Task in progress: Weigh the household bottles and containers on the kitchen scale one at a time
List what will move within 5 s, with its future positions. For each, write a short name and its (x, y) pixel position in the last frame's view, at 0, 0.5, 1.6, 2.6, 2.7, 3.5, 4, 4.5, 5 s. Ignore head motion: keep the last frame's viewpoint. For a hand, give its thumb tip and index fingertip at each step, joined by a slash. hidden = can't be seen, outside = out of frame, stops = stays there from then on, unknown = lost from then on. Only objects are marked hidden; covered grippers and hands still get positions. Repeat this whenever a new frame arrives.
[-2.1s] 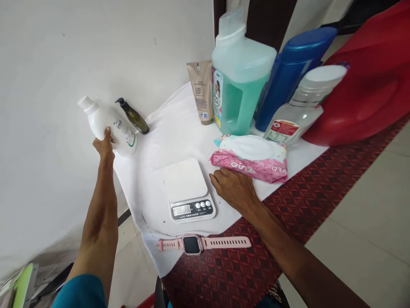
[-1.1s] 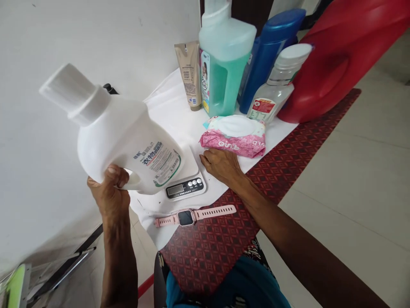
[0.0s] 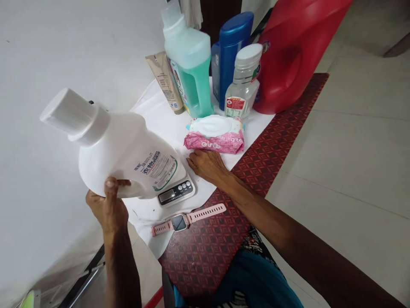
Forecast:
white detergent jug: (125, 154) (138, 100) (158, 98) stops
dark green pump bottle: (108, 121) (108, 121) (112, 121) (136, 153) (149, 151) (149, 150) (122, 136) (125, 113) (127, 91)
left hand: (112, 175)/(116, 187) (118, 99)/(116, 126) (105, 104)/(96, 103) (116, 133)/(120, 133) (142, 135)/(140, 133) (134, 160)/(123, 138) (133, 136)/(118, 135) unknown

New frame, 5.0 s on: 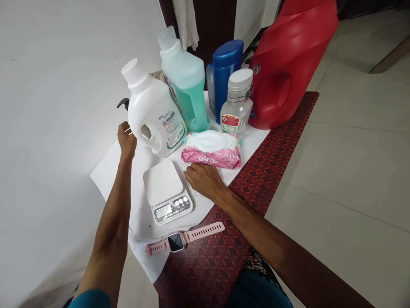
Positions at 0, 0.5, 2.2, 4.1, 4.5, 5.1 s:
white detergent jug: (156, 115) (155, 117) (121, 155) (95, 143) (93, 140) (85, 140)
dark green pump bottle: (126, 105) (126, 105) (126, 105) (126, 105) (126, 105) (140, 123)
left hand: (141, 123)/(131, 125) (147, 119)/(144, 136) (62, 200)/(103, 185) (90, 146)/(81, 149) (93, 144)/(78, 149) (154, 123)/(140, 118)
right hand: (188, 172)/(189, 176) (187, 171)/(190, 176) (186, 172)/(190, 175) (189, 172)/(199, 179) (188, 172)/(199, 179) (187, 171)/(193, 177)

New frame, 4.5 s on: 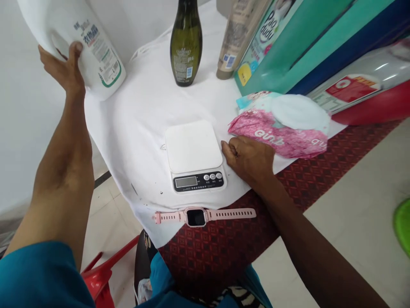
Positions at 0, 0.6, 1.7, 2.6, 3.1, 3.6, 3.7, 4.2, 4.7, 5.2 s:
white detergent jug: (80, 41) outside stops
dark green pump bottle: (186, 44) (188, 33) (206, 126) (198, 116) (124, 51) (125, 31) (128, 30) stops
pink wet wipes pack: (281, 125) (281, 125) (281, 125) (281, 125) (281, 125) (281, 125) (281, 125) (288, 120) (284, 117) (199, 143)
left hand: (80, 49)/(49, 44) (205, 45)/(180, 26) (223, 152)/(187, 113) (207, 149)/(179, 122) (141, 72)/(119, 62) (158, 54)/(134, 45) (157, 60)/(130, 48) (269, 141)/(285, 91) (262, 122)/(273, 92) (207, 160)/(178, 134)
right hand: (224, 142)/(229, 154) (225, 140)/(224, 149) (225, 142)/(224, 148) (226, 141)/(225, 150) (226, 140)/(223, 149) (228, 141)/(221, 147) stops

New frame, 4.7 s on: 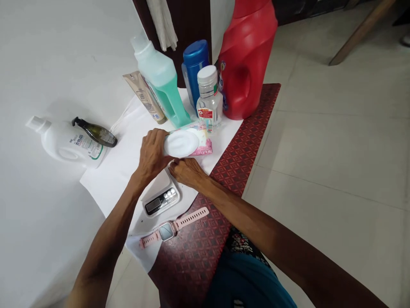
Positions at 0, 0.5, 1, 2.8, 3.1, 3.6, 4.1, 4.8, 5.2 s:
pink wet wipes pack: (187, 143) (147, 177) (101, 161) stops
jug of green detergent: (161, 84) (161, 84) (161, 84) (161, 82) (157, 97) (103, 99) (98, 162) (106, 161) (107, 162)
left hand: (176, 151)/(168, 137) (147, 187)/(130, 178) (131, 190)/(108, 159) (183, 85)/(183, 104) (157, 91)/(158, 113) (69, 115)/(94, 148) (65, 187)/(88, 202) (64, 203)/(96, 190) (81, 187)/(97, 201)

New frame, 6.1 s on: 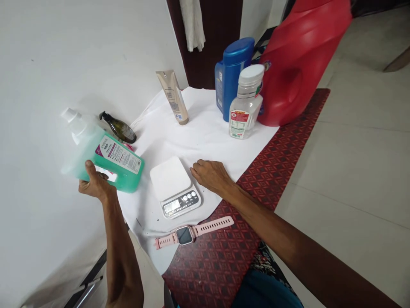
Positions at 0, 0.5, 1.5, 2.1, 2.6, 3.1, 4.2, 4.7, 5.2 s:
jug of green detergent: (107, 160) (112, 143) (110, 141) stops
beige tube: (173, 97) (173, 97) (160, 100) (139, 162) (148, 166) (147, 164) (130, 116) (140, 110) (140, 110)
clear bottle with white cap: (246, 104) (246, 104) (246, 104) (246, 104) (246, 104) (246, 104) (246, 104) (246, 100) (213, 127)
left hand: (90, 160)/(95, 176) (97, 141)/(88, 153) (177, 104)/(160, 101) (167, 178)/(148, 160) (143, 189)/(135, 162) (169, 183)/(151, 163) (152, 110)/(128, 111) (268, 108)/(238, 101) unknown

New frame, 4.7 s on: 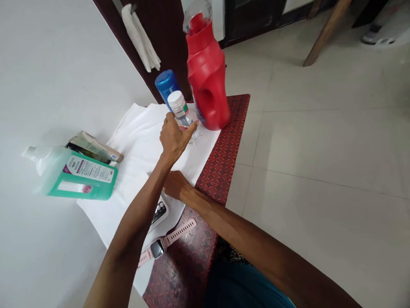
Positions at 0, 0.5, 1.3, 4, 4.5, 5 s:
clear bottle with white cap: (184, 118) (162, 144) (119, 194) (108, 155) stops
blue shampoo bottle: (167, 87) (167, 87) (167, 87) (176, 99) (172, 100) (166, 105)

